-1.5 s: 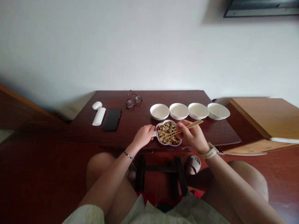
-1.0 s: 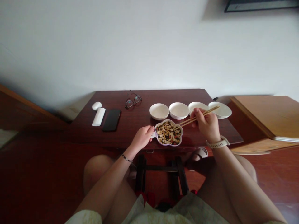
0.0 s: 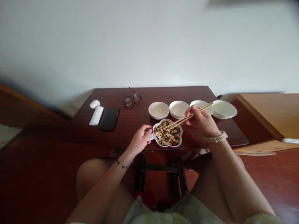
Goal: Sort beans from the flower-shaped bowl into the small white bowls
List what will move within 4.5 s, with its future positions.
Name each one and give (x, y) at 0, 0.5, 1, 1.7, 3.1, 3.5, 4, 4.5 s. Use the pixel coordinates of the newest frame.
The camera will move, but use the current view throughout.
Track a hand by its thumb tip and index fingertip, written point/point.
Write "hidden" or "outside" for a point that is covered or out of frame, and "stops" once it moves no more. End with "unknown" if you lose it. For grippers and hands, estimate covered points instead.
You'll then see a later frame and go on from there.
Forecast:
pair of wooden chopsticks: (189, 116) (186, 116) (183, 117) (185, 117) (194, 114) (248, 109) (265, 115) (221, 111)
pale bean: hidden hidden hidden hidden (170, 126) (211, 105) hidden hidden
left hand: (152, 130)/(153, 130) (151, 127)/(153, 129) (151, 119)/(152, 124) (152, 122)/(151, 130) (157, 129)/(155, 131) stops
right hand: (191, 106)/(186, 116) (185, 107)/(182, 119) (182, 107)/(180, 119) (183, 109)/(180, 120) (200, 103)/(195, 114) (269, 101)/(253, 110) (287, 109)/(262, 113) (232, 101)/(221, 111)

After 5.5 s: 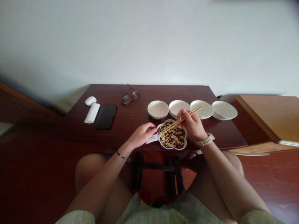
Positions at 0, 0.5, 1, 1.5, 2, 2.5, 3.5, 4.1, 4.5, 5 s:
pair of wooden chopsticks: (181, 120) (181, 120) (185, 118) (217, 110) (264, 118) (261, 116) (188, 119) (182, 120) stops
pale bean: hidden hidden (162, 132) (187, 112) (226, 105) hidden hidden hidden hidden hidden
right hand: (183, 110)/(179, 121) (182, 111)/(179, 122) (188, 108)/(184, 118) (229, 98)/(222, 109) (288, 115)/(270, 118) (283, 113)/(264, 116) (189, 111)/(184, 121) (182, 114)/(179, 123) (185, 112)/(181, 122) (183, 114)/(179, 123)

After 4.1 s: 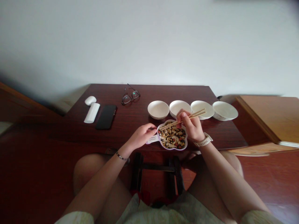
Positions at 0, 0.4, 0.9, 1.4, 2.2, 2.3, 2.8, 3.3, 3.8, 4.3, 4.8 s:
pair of wooden chopsticks: (182, 120) (184, 120) (183, 121) (192, 118) (276, 119) (276, 119) (236, 113) (190, 119) (181, 120) (182, 119) (184, 119)
pale bean: hidden hidden hidden (164, 127) (233, 103) (233, 103) hidden hidden hidden hidden hidden
right hand: (182, 114)/(179, 123) (186, 112)/(182, 122) (184, 114)/(180, 124) (197, 108)/(192, 119) outside/(278, 117) outside/(276, 117) (256, 105)/(238, 112) (194, 108)/(189, 118) (182, 110)/(179, 120) (184, 109)/(181, 119) (187, 108)/(184, 118)

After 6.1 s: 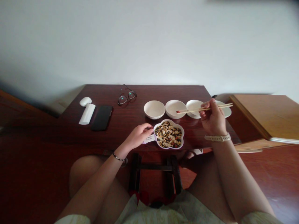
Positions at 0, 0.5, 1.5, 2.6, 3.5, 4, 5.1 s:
pair of wooden chopsticks: (205, 109) (203, 111) (201, 114) (195, 114) (200, 117) (254, 107) (200, 119)
reddish bean: (178, 112) hidden hidden (219, 114) stops
pale bean: hidden hidden hidden hidden (174, 124) (213, 105) hidden

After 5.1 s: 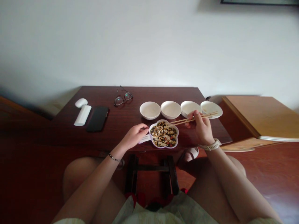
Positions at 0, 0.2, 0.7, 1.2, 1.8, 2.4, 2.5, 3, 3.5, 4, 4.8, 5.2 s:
pair of wooden chopsticks: (192, 119) (186, 119) (183, 119) (184, 118) (188, 117) (227, 110) (238, 111) (241, 114) (197, 116) (182, 120) (183, 120) (192, 116)
pale bean: hidden hidden hidden hidden (164, 126) (197, 105) (205, 103) hidden hidden hidden hidden hidden
right hand: (197, 110)/(190, 119) (189, 110)/(185, 119) (185, 110)/(182, 119) (186, 109)/(183, 119) (191, 108)/(187, 117) (238, 103)/(232, 110) (249, 105)/(242, 112) (254, 110)/(245, 115) (204, 107)/(197, 116) (183, 113)/(179, 122) (185, 112)/(182, 122) (198, 106)/(193, 116)

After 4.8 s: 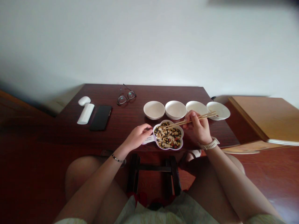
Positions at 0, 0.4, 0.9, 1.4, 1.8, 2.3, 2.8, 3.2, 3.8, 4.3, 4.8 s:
pair of wooden chopsticks: (190, 121) (200, 117) (251, 114) (258, 119) (239, 113) (200, 115) (182, 119) (181, 118) (182, 118) (191, 116) (236, 111)
pale bean: hidden (170, 122) (216, 102) hidden hidden hidden hidden hidden hidden hidden hidden
pale bean: hidden hidden hidden hidden hidden hidden hidden hidden hidden (167, 124) (206, 106)
right hand: (192, 113)/(188, 123) (207, 107)/(200, 117) (269, 111)/(260, 115) (273, 117)/(261, 119) (254, 109)/(242, 114) (207, 105)/(200, 114) (184, 110)/(180, 118) (183, 109)/(180, 118) (184, 109)/(180, 118) (196, 106)/(193, 115) (250, 105)/(241, 111)

